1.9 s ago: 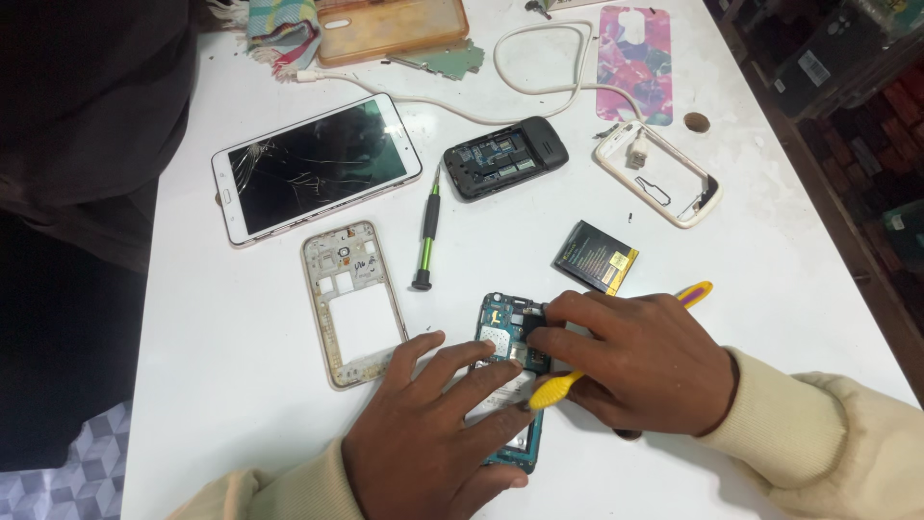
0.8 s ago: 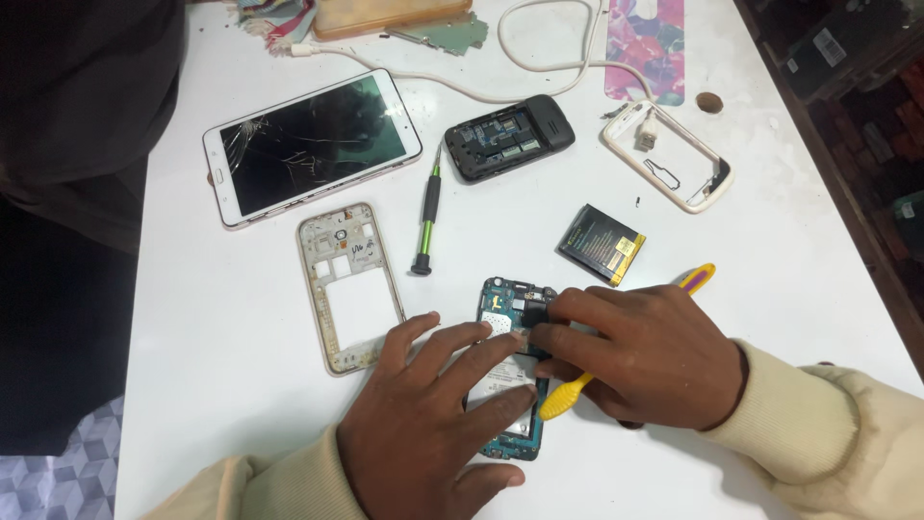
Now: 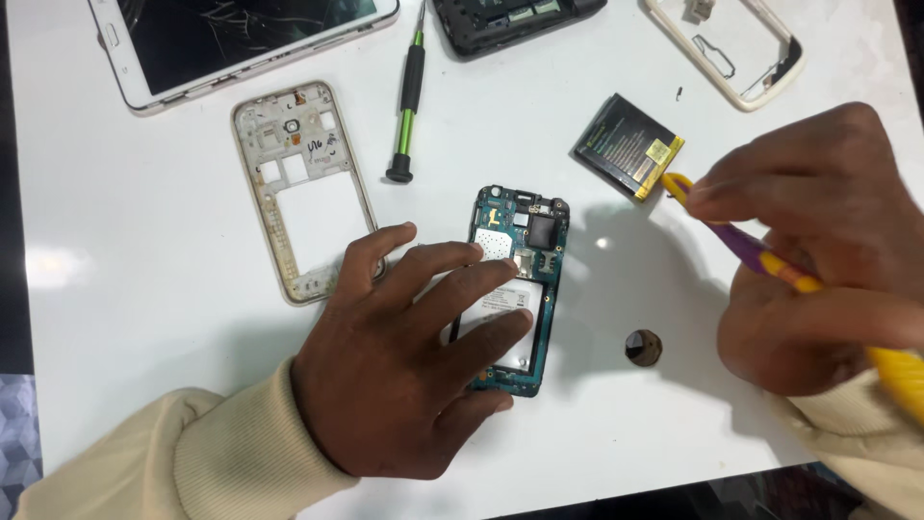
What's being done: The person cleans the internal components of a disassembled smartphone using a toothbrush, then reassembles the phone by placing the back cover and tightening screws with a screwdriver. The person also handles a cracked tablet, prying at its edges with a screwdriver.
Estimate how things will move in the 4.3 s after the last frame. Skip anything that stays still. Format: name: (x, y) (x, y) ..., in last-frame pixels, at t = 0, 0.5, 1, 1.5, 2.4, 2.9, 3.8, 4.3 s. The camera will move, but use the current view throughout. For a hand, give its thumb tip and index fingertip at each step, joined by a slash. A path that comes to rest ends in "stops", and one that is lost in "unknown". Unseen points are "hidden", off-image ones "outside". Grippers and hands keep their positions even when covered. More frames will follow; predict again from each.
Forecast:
yellow and purple toothbrush: (787, 272) (690, 232) (738, 191) (770, 225) (775, 294) (768, 315) (894, 338) (708, 232)
phone body with teal circuit board: (511, 290) (482, 247) (517, 192) (540, 202) (538, 264) (547, 305) (564, 314) (583, 306)
left hand: (499, 412)/(514, 330) (484, 380)/(490, 310) (515, 326)/(520, 256) (532, 333)/(545, 261) (539, 396)/(543, 322) (558, 423)/(550, 328) (590, 438)/(566, 335) (502, 326)/(534, 253)
right hand: (740, 246)/(718, 228) (674, 200)/(708, 220) (698, 219)/(703, 181) (732, 265)/(764, 210) (744, 309)/(741, 269) (724, 290)/(745, 285) (804, 301)/(836, 270) (662, 234)/(671, 172)

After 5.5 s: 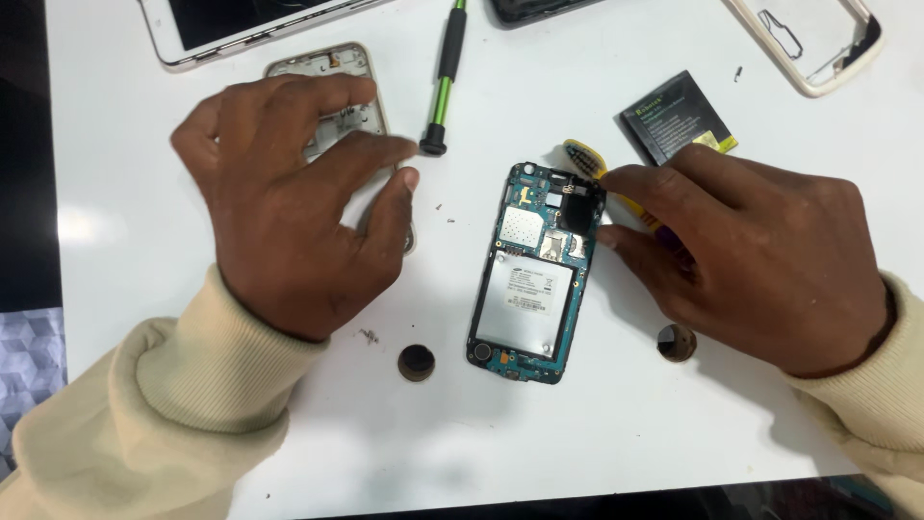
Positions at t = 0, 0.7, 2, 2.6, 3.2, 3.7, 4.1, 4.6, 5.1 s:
yellow and purple toothbrush: (650, 220) (655, 161) (672, 188) stops
off-white phone back frame: (338, 133) (363, 138) (422, 253) (469, 298) (451, 331) (433, 321) (429, 309) (491, 316) (552, 303)
left hand: (397, 184)/(400, 159) (430, 201)/(420, 158) (430, 180)/(425, 153) (442, 224)/(438, 193) (370, 288)/(424, 259) (357, 246)/(413, 227) (344, 224)/(395, 222) (425, 238)/(440, 195) (532, 316)/(507, 125)
right hand: (617, 244)/(624, 188) (634, 230)/(630, 211) (640, 239)/(618, 221) (595, 310)/(588, 272) (668, 316)/(645, 295) (611, 358)/(568, 344) (620, 356)/(566, 339) (547, 414)/(549, 392) (545, 395)/(585, 378)

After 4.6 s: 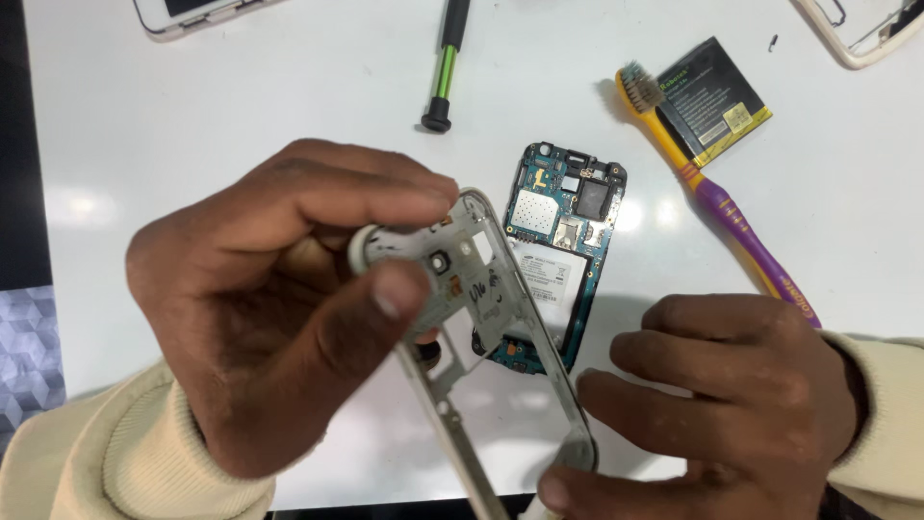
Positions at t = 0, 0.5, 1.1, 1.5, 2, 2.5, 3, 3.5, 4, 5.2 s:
phone body with teal circuit board: (556, 260) (556, 260) (556, 260) (556, 260) (556, 260) (556, 260) (543, 245) (542, 247) (546, 245) (562, 250)
off-white phone back frame: (484, 354) (560, 341) (551, 296) (541, 294) (569, 244) (554, 250) (552, 242) (553, 244) (556, 241) (566, 246)
left hand: (396, 270)/(416, 214) (533, 365)/(501, 123) (509, 310)/(496, 143) (530, 298)/(538, 170) (536, 271)/(521, 141) (505, 270)/(510, 213) (497, 267)/(510, 225) (498, 269)/(511, 239) (510, 308)/(503, 251) (522, 364)/(524, 347)
right hand: (551, 480)/(554, 458) (548, 458)/(598, 441) (669, 489)/(708, 392) (596, 364)/(565, 341) (621, 306)/(589, 272) (609, 310)/(581, 281) (620, 301)/(575, 277) (611, 309)/(580, 279) (613, 301)/(575, 277) (592, 269)/(606, 114)

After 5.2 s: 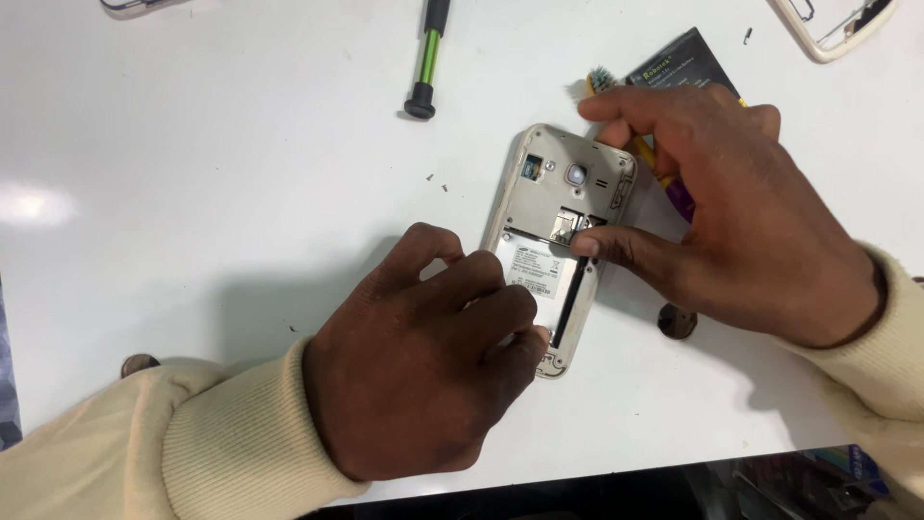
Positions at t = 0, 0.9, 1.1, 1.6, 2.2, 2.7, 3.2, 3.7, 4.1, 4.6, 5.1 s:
phone body with teal circuit board: (552, 253) (555, 309) (561, 361) (571, 425) (598, 397) (540, 279) (568, 221) (580, 190) (591, 188) (588, 172) (617, 189)
off-white phone back frame: (554, 247) (556, 302) (560, 352) (571, 416) (597, 383) (539, 227) (568, 145) (575, 108) (589, 118) (584, 107) (606, 145)
left hand: (513, 364)/(515, 348) (519, 477)/(502, 433) (537, 439)/(529, 456) outside/(547, 509) (592, 489)/(597, 496) (466, 260)/(424, 224) (427, 198)/(378, 101) (443, 195)/(405, 70) (503, 242)/(433, 70) (517, 218)/(453, 82) (521, 228)/(490, 138)
right hand: (580, 269)/(591, 116) (587, 305)/(586, 194) (588, 348)/(579, 242) (606, 425)/(595, 305) (676, 346)/(607, 257) (629, 320)/(645, 285) (672, 249)/(660, 231) (677, 222)/(703, 84) (689, 213)/(726, 100) (661, 190)/(683, 74) (740, 193)/(739, 136)

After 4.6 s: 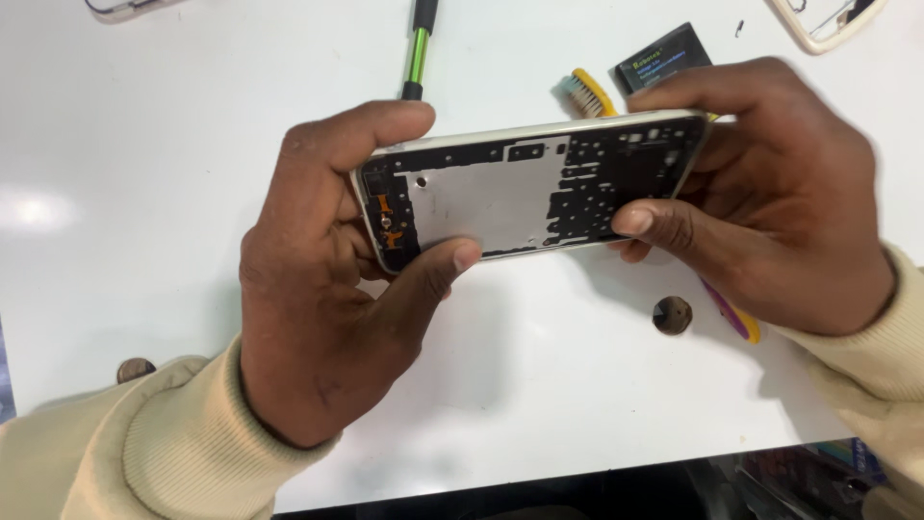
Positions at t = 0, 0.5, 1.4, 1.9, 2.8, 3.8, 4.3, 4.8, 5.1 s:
phone body with teal circuit board: (530, 194) (552, 210) (573, 188) (602, 184) (523, 224) (581, 283) (554, 259) (542, 264) (541, 272)
off-white phone back frame: (531, 131) (553, 165) (574, 131) (601, 127) (550, 226) (603, 272) (579, 252) (571, 259) (566, 267)
left hand: (474, 232)/(410, 112) (476, 241)/(444, 163) (463, 210)/(433, 102) (461, 248)/(459, 120) (385, 304)/(364, 281) (494, 411)/(512, 407) (514, 341)/(477, 353) (502, 334)/(465, 346) (536, 334)/(481, 339)
right hand: (606, 203)/(624, 99) (675, 207)/(678, 153) (688, 161)/(687, 97) (661, 165)/(691, 78) (653, 287)/(686, 215) (702, 232)/(776, 206) (694, 231)/(757, 198) (688, 252)/(742, 202) (682, 274)/(725, 211)

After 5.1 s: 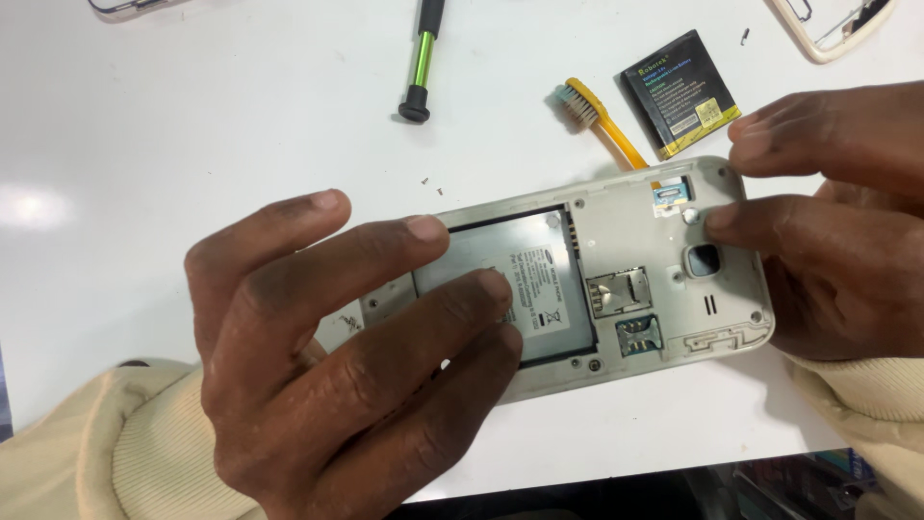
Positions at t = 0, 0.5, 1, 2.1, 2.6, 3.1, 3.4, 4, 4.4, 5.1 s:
yellow and purple toothbrush: (635, 162) (635, 162) (635, 162) (635, 162) (635, 162) (635, 162) (635, 162) (635, 162) (644, 182) (708, 159)
phone body with teal circuit board: (549, 286) (542, 286) (545, 301) (545, 309) (549, 311) (559, 339) (581, 306) (526, 278) stops
off-white phone back frame: (573, 282) (567, 283) (571, 294) (572, 304) (575, 305) (583, 336) (607, 306) (523, 218) stops
left hand: (546, 351)/(494, 356) (539, 352)/(501, 353) (534, 373)/(510, 389) (547, 378)/(515, 390) (543, 381)/(514, 388) (566, 363)/(533, 341) (511, 317)/(489, 283) (462, 296)/(483, 264) (451, 290)/(480, 253) (487, 306)/(494, 287)
right hand: (684, 287)/(728, 228) (673, 279)/(722, 213) (655, 265)/(730, 203) (647, 301)/(692, 230) (643, 308)/(690, 225) (623, 313)/(653, 238) (650, 306)/(664, 207) (590, 240)/(597, 153) (628, 195)/(643, 129) (722, 164)/(746, 118)

